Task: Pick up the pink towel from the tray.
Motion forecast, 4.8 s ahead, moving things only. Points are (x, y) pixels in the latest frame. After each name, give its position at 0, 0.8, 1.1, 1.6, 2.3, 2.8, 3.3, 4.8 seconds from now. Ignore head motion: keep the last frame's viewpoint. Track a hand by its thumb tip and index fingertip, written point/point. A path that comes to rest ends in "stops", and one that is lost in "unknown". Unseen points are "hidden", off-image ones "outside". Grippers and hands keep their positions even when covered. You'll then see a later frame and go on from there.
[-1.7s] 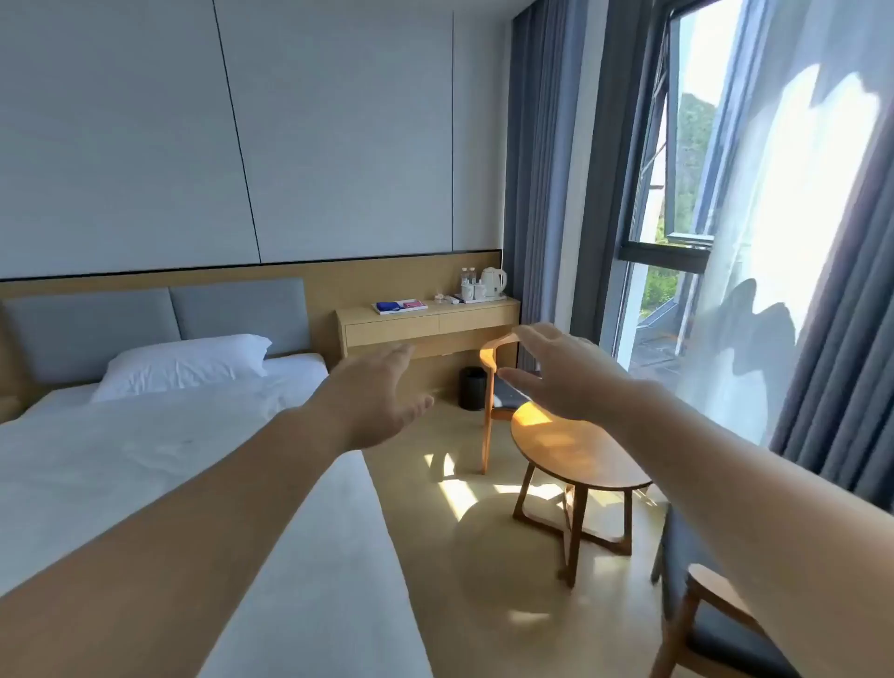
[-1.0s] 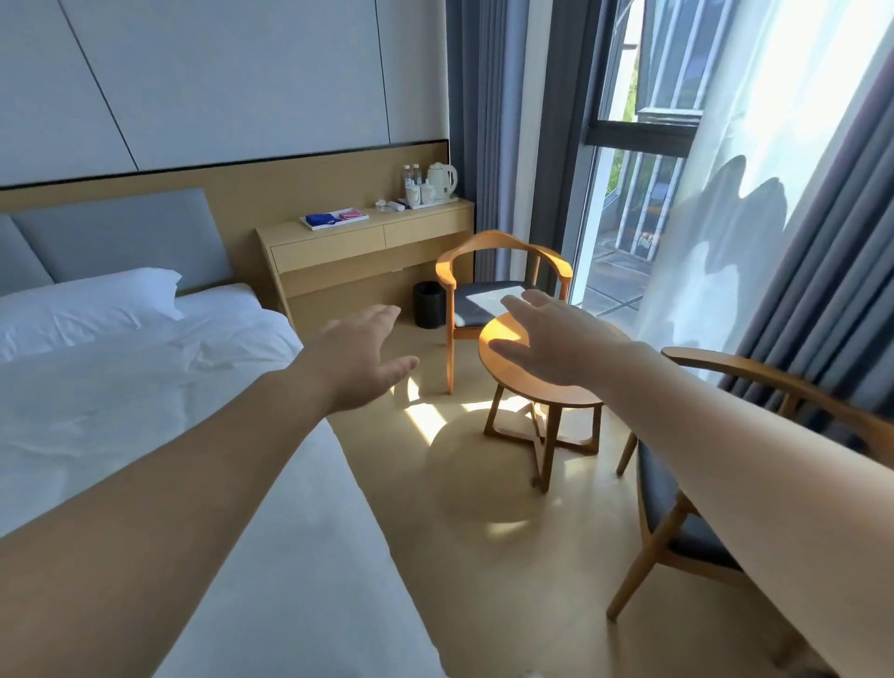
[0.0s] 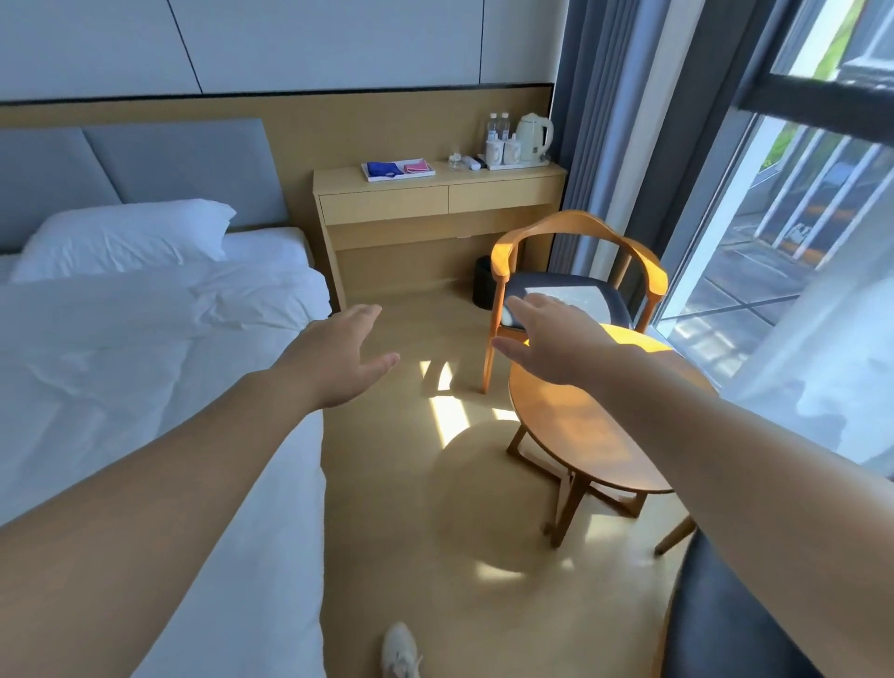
left hand: (395, 350)/(376, 299) (343, 248)/(332, 222) (353, 228)/(343, 207) (388, 189)/(375, 175) (372, 170)/(363, 159) (366, 161)/(359, 152) (382, 153)/(375, 146) (385, 150)/(384, 147)
right hand: (489, 338)/(507, 311) (404, 248)/(418, 225) (409, 226)/(420, 206) (436, 188)/(442, 175) (414, 170)/(419, 161) (403, 158)/(410, 154) (414, 150)/(418, 146) (405, 168)/(411, 164)

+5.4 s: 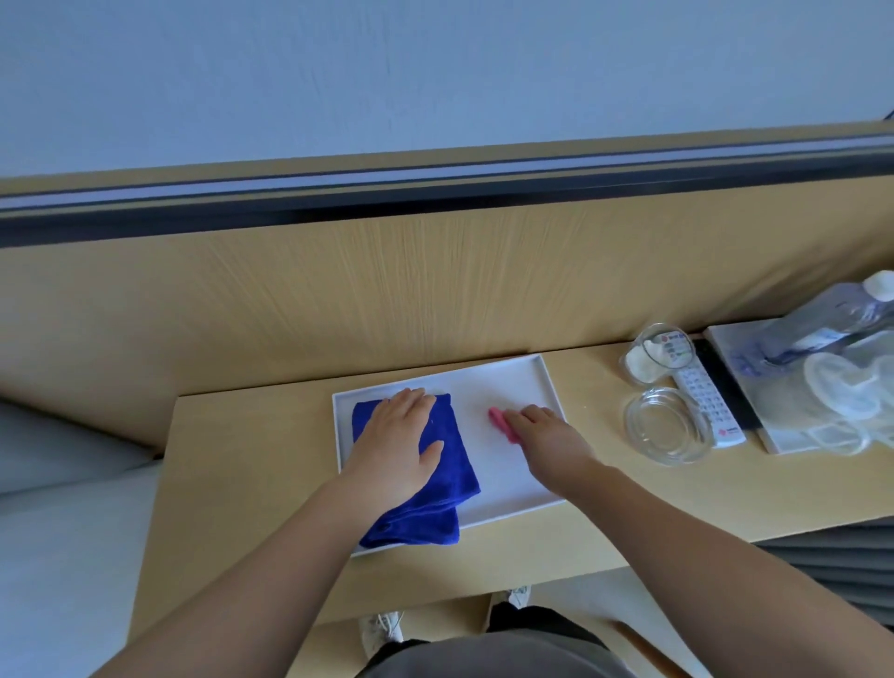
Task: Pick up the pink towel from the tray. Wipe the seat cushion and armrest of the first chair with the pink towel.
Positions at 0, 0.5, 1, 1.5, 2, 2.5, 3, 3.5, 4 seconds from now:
pink towel: (507, 424) (459, 449) (535, 604) outside outside outside outside outside outside
left hand: (441, 432)/(433, 385) (448, 433)/(459, 413) (528, 561)/(536, 575) outside outside outside outside outside outside
right hand: (518, 433)/(495, 408) (456, 437)/(460, 434) (545, 603)/(541, 568) outside outside outside outside outside outside

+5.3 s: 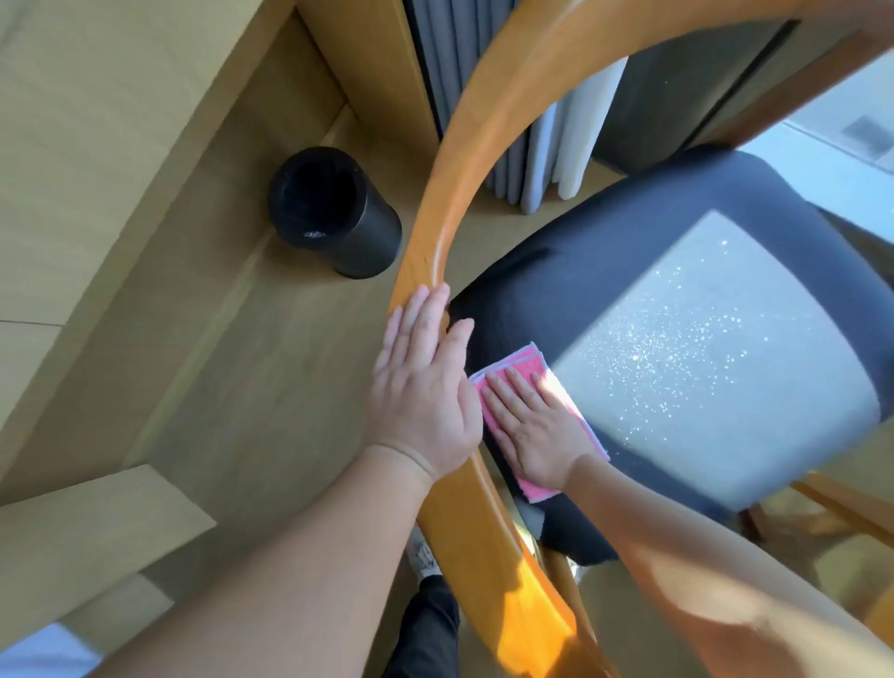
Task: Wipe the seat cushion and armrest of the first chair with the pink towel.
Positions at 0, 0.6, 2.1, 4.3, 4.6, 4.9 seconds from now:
pink towel: (536, 422) (511, 347) (533, 333) hidden (692, 438) (712, 481)
left hand: (459, 366)/(469, 321) (483, 407)/(463, 428) (523, 508)/(504, 525) unknown
right hand: (495, 424)/(487, 383) (478, 341)/(481, 309) (499, 321)/(507, 284) unknown

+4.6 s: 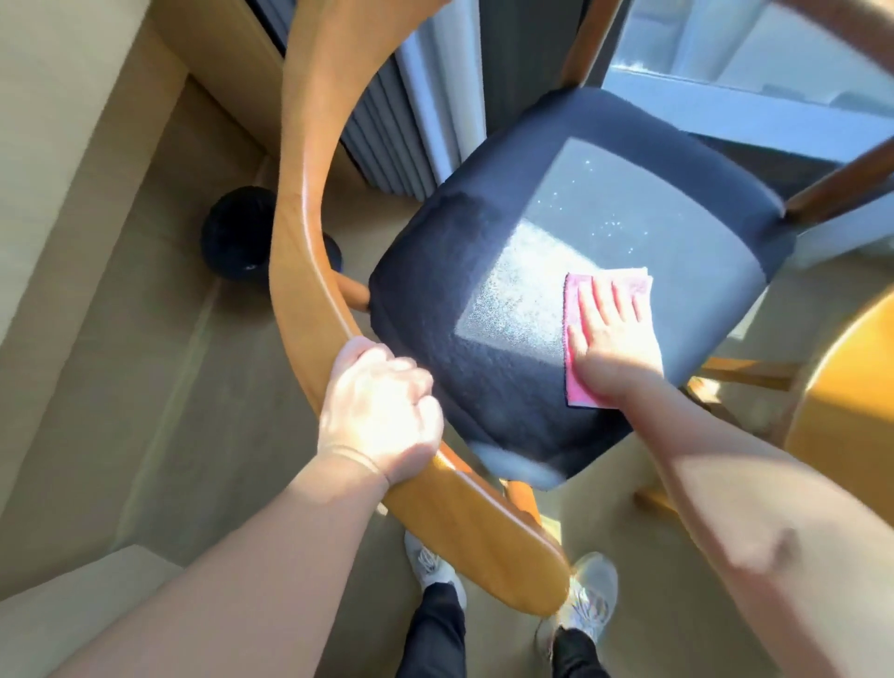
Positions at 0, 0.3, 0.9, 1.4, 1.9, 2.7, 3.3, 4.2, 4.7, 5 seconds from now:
pink towel: (609, 338) (637, 372) (557, 324) (551, 315) (546, 307) (475, 238) (509, 177) (548, 189) (571, 197) (630, 146)
left hand: (423, 396)/(415, 413) (423, 388)/(416, 413) (435, 393)/(421, 407) (376, 145)/(376, 151) outside outside outside unknown
right hand: (578, 326)/(590, 289) (610, 356)/(627, 327) (521, 306)/(530, 268) (515, 298)/(521, 261) (506, 293)/(510, 264) (443, 215)/(454, 192) (486, 139)/(497, 124) unknown

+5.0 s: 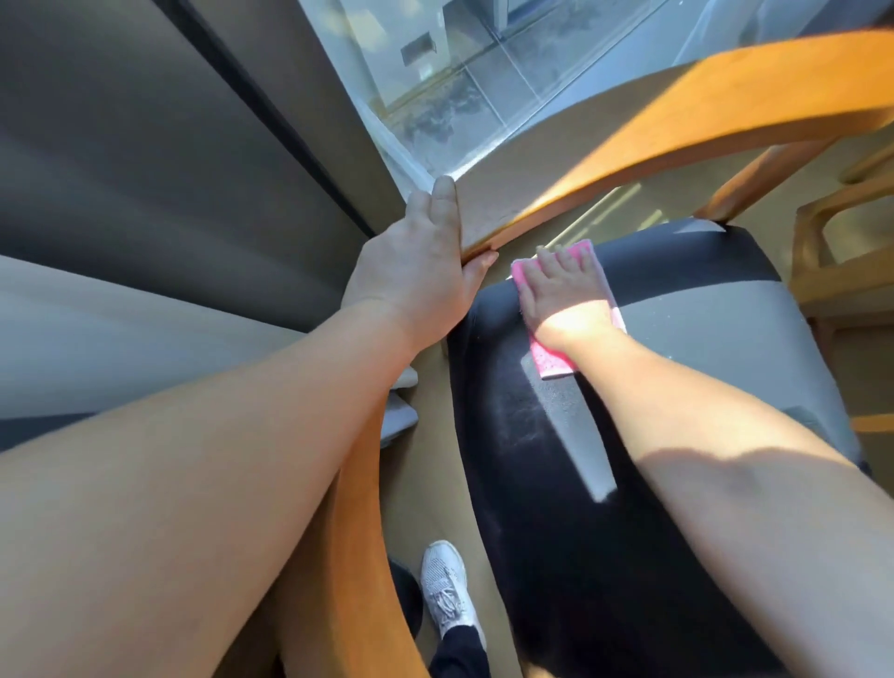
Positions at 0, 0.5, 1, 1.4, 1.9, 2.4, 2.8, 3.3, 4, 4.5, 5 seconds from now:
pink towel: (567, 308) (613, 363) (663, 424) (651, 387) (637, 293) (738, 431) (692, 304) (696, 291) (729, 289) (789, 400) (803, 483)
left hand: (487, 243)/(445, 176) (495, 243)/(451, 170) (649, 168)/(654, 71) (659, 162)/(659, 69) (659, 157)/(688, 95) (633, 173)/(683, 105) (615, 176)/(681, 111) (628, 172)/(686, 115) (640, 168)/(682, 120) (615, 179)/(682, 122) (619, 178)/(683, 118)

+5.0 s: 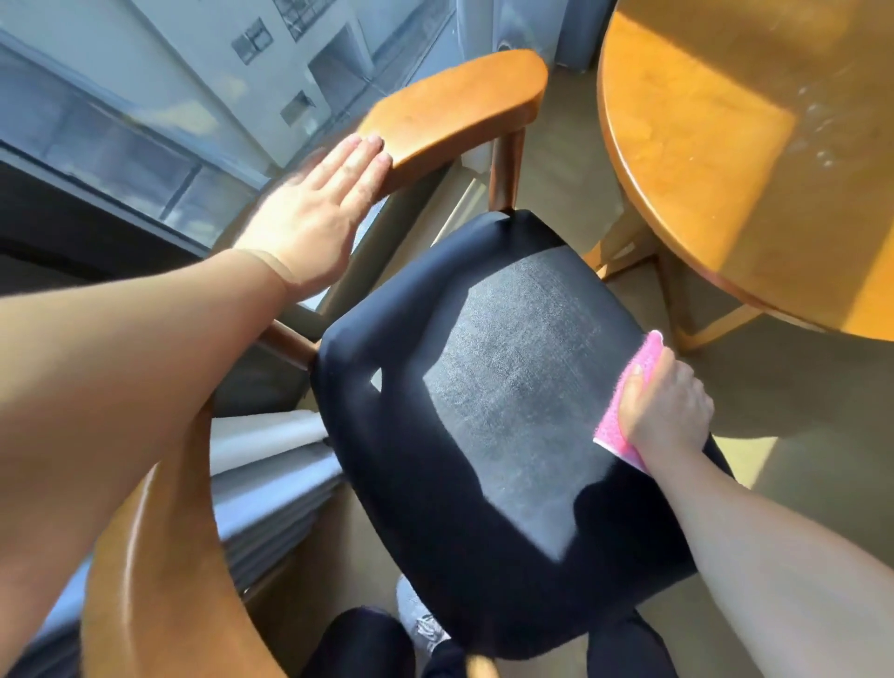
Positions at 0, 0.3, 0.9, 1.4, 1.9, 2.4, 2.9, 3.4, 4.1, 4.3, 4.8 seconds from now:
pink towel: (636, 403) (657, 427) (721, 462) hidden hidden outside outside outside outside outside outside
left hand: (346, 210)/(374, 151) (374, 317)/(406, 256) outside/(256, 634) unknown
right hand: (640, 383)/(669, 359) (666, 380)/(684, 386) (730, 383)/(696, 398) unknown

